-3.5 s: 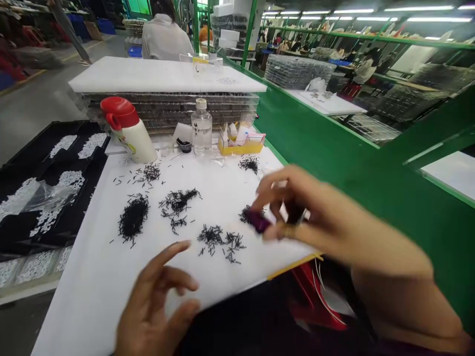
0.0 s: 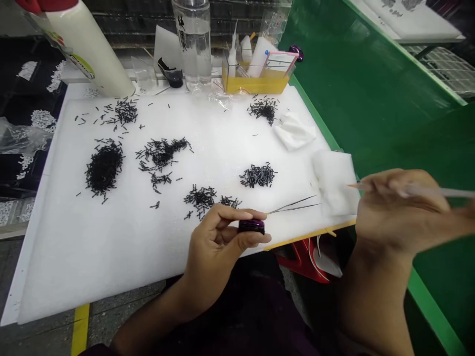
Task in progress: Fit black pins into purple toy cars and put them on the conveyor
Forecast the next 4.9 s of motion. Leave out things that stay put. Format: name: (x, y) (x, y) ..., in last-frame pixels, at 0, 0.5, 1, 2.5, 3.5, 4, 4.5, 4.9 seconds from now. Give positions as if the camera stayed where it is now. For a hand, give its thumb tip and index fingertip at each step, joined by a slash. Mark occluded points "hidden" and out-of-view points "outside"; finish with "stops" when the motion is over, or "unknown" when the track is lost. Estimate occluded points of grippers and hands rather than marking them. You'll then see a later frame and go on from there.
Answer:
purple toy car: (252, 226) (183, 229) (189, 223) (250, 222) (253, 226) (252, 225) stops
black tweezers with yellow end: (294, 206) (313, 207) (274, 233) hidden (285, 280) (286, 281) (288, 286) (290, 291)
clear plastic syringe: (419, 190) (401, 193) stops
left hand: (264, 229)/(250, 225) (190, 228)/(172, 226) (202, 225)/(182, 221) (266, 229)/(250, 212) (263, 225)/(253, 221) (259, 223)/(250, 221) stops
right hand: outside/(375, 188) (301, 201)/(295, 200) (260, 221)/(266, 223) unknown

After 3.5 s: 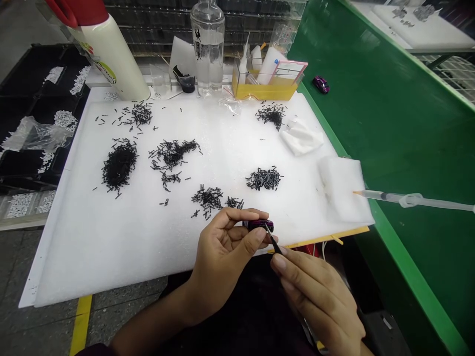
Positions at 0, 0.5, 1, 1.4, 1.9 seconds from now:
black tweezers with yellow end: (291, 277) (291, 278) (294, 284) (296, 286) (332, 286)
left hand: (269, 225)/(260, 221) (266, 223)/(257, 221) (264, 221)/(254, 218) stops
right hand: (285, 274)/(274, 294) (286, 275)/(275, 289) (275, 274)/(283, 277) (285, 275)/(296, 278) (299, 257)/(318, 268)

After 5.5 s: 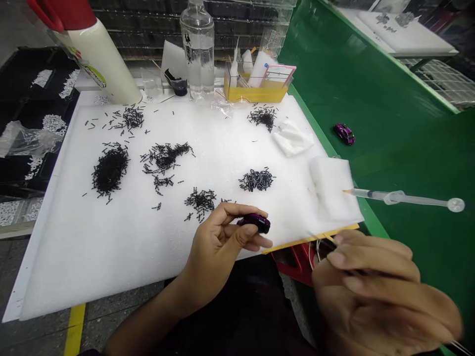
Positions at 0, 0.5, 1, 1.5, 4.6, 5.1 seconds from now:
purple toy car: (255, 222) (268, 243) (268, 238) (264, 236) (268, 242) (257, 238)
black tweezers with yellow end: (393, 297) (325, 302) (375, 316) (382, 301) (402, 344) (326, 322)
left hand: (262, 219)/(258, 215) (277, 231)/(273, 229) (274, 228)/(269, 225) (271, 231)/(265, 228) (273, 235)/(266, 233) (267, 235)/(262, 229)
right hand: (334, 281)/(354, 260) (287, 246)/(288, 237) (311, 274)/(292, 262) (333, 282)/(345, 270) (406, 334)/(391, 322) (276, 269)/(280, 287)

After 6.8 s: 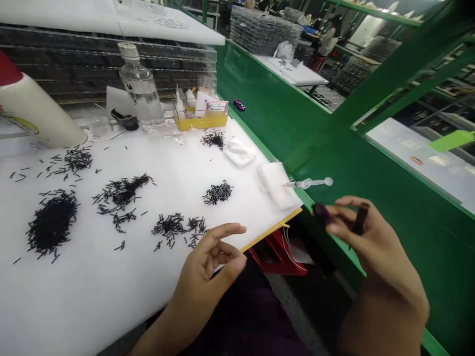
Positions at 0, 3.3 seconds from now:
black tweezers with yellow end: (360, 220) (241, 190)
left hand: (247, 255)/(242, 229) (124, 234)/(119, 238)
right hand: (315, 217)/(327, 203) (247, 198)/(254, 191)

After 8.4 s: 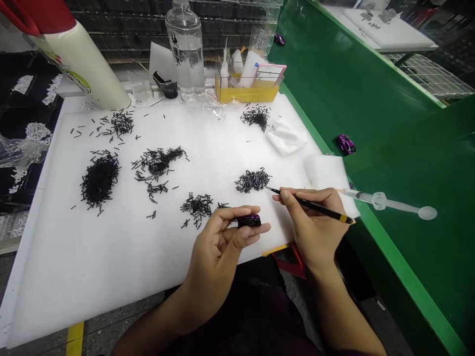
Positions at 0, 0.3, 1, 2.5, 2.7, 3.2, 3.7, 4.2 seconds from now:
purple toy car: (249, 221) (250, 221) (251, 224) (252, 228) (253, 229) (263, 229) (268, 240) (363, 246)
black tweezers with yellow end: (311, 205) (311, 208) (323, 216) (352, 299) (304, 294) (336, 286) (351, 286) (418, 276)
left hand: (250, 221)/(252, 216) (252, 220)/(254, 215) (258, 230)/(255, 218) (258, 220)/(257, 223) (258, 220)/(259, 223) (266, 225)/(272, 220) (270, 232)/(274, 230) (276, 234)/(285, 222)
right hand: (279, 191)/(297, 197) (283, 194)/(299, 201) (291, 202)/(309, 210) (310, 273)/(295, 269) (271, 241)/(261, 229) (274, 232)/(272, 220) (280, 244)/(282, 229) (352, 253)/(348, 242)

